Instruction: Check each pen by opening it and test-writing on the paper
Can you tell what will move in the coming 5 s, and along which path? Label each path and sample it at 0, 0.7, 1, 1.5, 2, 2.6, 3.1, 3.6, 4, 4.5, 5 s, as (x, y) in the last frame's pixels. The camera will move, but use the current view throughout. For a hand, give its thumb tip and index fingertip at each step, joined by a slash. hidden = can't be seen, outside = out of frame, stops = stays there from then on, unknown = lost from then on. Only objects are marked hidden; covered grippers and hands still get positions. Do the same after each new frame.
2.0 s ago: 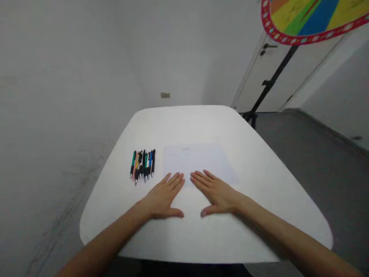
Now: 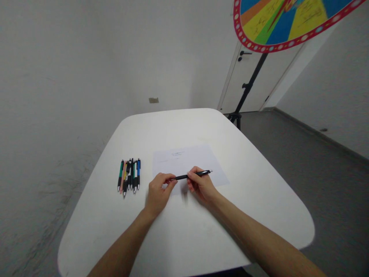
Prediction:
silver pen tip cone: hidden hidden hidden hidden (174, 182) (175, 181) (176, 181) (174, 182) (174, 180) (168, 177) hidden
left hand: (175, 179)/(175, 179) (170, 178)/(174, 192) (176, 182)/(175, 181) (177, 183)/(175, 180) (178, 184)/(176, 180) (177, 183)/(175, 178) (174, 180)/(175, 183) (175, 182)/(177, 182) (175, 182)/(174, 180) (167, 177)/(165, 174) (163, 175)/(165, 173)
right hand: (187, 172)/(191, 176) (186, 176)/(192, 180) (188, 174)/(193, 178) (188, 175)/(193, 179) (187, 176)/(193, 179) (188, 175)/(193, 179) (189, 175)/(193, 177) (184, 181)/(182, 178) (186, 177)/(186, 176) (189, 174)/(187, 172) (188, 173)/(188, 171)

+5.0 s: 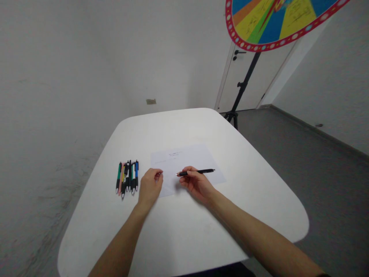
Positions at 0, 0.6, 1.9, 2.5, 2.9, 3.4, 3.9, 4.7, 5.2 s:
thin ink refill: hidden hidden (179, 172) (179, 173) (179, 173) (178, 174) (174, 172) (173, 170) (171, 172)
left hand: (161, 175)/(163, 173) (166, 175)/(166, 170) (163, 173)/(163, 174) (166, 177)/(163, 180) (166, 176)/(164, 179) (173, 178)/(172, 177) (163, 173)/(164, 176) (174, 183)/(176, 184) (173, 186)/(175, 188)

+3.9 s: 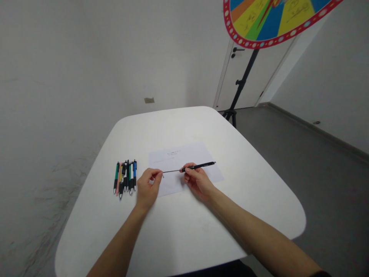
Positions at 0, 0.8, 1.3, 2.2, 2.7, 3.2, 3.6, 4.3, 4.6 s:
black pen barrel: (199, 166) (199, 166) (199, 166) (197, 166) (198, 165) (191, 170) (191, 169) (191, 168) (191, 166)
black rubber pen grip: (184, 169) (184, 169) (185, 169) (184, 170) (185, 171) (177, 177) (176, 176) (177, 174) (178, 171)
thin ink refill: (171, 172) (170, 169) (168, 171) (166, 171) (165, 172) (163, 175) stops
left hand: (160, 173)/(162, 175) (171, 182)/(173, 183) (171, 185)/(173, 187) (169, 184)/(172, 187) (169, 183)/(173, 183) (174, 181)/(175, 181) (172, 180)/(173, 180) (170, 178)/(169, 175) (166, 176)/(165, 174)
right hand: (184, 169)/(186, 167) (185, 169)/(186, 167) (185, 169)/(187, 167) (185, 169)/(188, 168) (184, 169)/(188, 169) (181, 171)/(181, 174) (183, 169)/(183, 171) (181, 170)/(182, 170) (181, 166)/(184, 167)

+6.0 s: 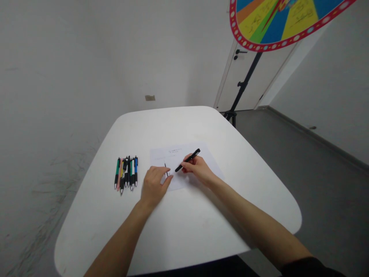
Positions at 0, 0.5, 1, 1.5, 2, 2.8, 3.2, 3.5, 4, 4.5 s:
black pen barrel: (190, 158) (192, 160) (199, 158) (196, 159) (188, 164) (186, 166) (185, 166) (185, 166) stops
left hand: (170, 175)/(170, 171) (171, 174)/(174, 174) (173, 171)/(174, 174) (173, 171)/(172, 171) (153, 168)/(154, 169) stops
right hand: (180, 163)/(184, 162) (189, 158)/(189, 161) (194, 155)/(196, 158) (191, 157)/(189, 156) (185, 163)/(183, 156) (183, 169)/(182, 164) (185, 168)/(183, 161) (184, 168)/(182, 162) (185, 167)/(183, 163) (193, 165)/(189, 164)

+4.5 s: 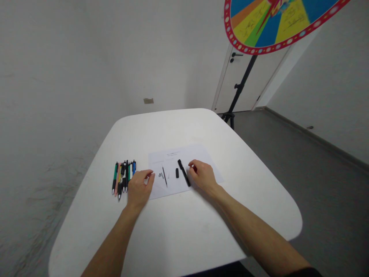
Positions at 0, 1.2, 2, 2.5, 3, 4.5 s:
black pen barrel: (184, 172) (183, 170) (193, 159) (192, 161) (192, 166) (194, 164)
black rubber pen grip: (177, 173) (178, 173) (179, 172) (179, 172) (179, 172) (182, 167)
left hand: (153, 174)/(153, 174) (175, 184)/(177, 174) (177, 177)/(181, 178) (175, 175)/(177, 173) (175, 175)/(176, 173) (170, 175)/(171, 175)
right hand: (192, 168)/(188, 167) (186, 174)/(180, 167) (189, 163)/(191, 153) (188, 165)/(190, 162) (183, 171)/(185, 171) (188, 160)/(191, 163)

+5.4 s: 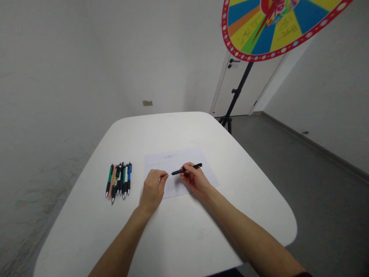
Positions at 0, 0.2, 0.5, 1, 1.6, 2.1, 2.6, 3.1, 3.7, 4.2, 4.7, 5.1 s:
black rubber pen grip: (176, 172) (175, 174) (174, 175) (182, 167) (180, 169) (181, 168) (183, 166) (184, 165) (185, 165) (185, 165) (175, 175) (172, 177)
thin ink refill: (160, 178) (160, 178) (160, 178) (160, 178) (162, 178) (170, 183) (168, 181) (171, 181) (160, 169) (162, 177) (163, 181) hidden
left hand: (165, 175)/(167, 178) (166, 175)/(168, 178) (169, 177)/(168, 179) (164, 176)/(159, 176) (161, 185)/(159, 186) (161, 187)/(161, 188) (160, 188)/(162, 189) (159, 180)/(163, 180) (154, 176)/(157, 180) (153, 179)/(153, 188) (161, 180)/(160, 188) (165, 180)/(167, 184)
right hand: (183, 165)/(185, 167) (183, 166)/(185, 169) (181, 168)/(183, 170) (186, 161)/(188, 165) (185, 162)/(187, 164) (187, 162)/(189, 163) (189, 161)/(191, 162) (189, 160)/(192, 162) (190, 159)/(193, 161) (190, 160)/(193, 161) (184, 166)/(185, 168) (181, 169)/(182, 171)

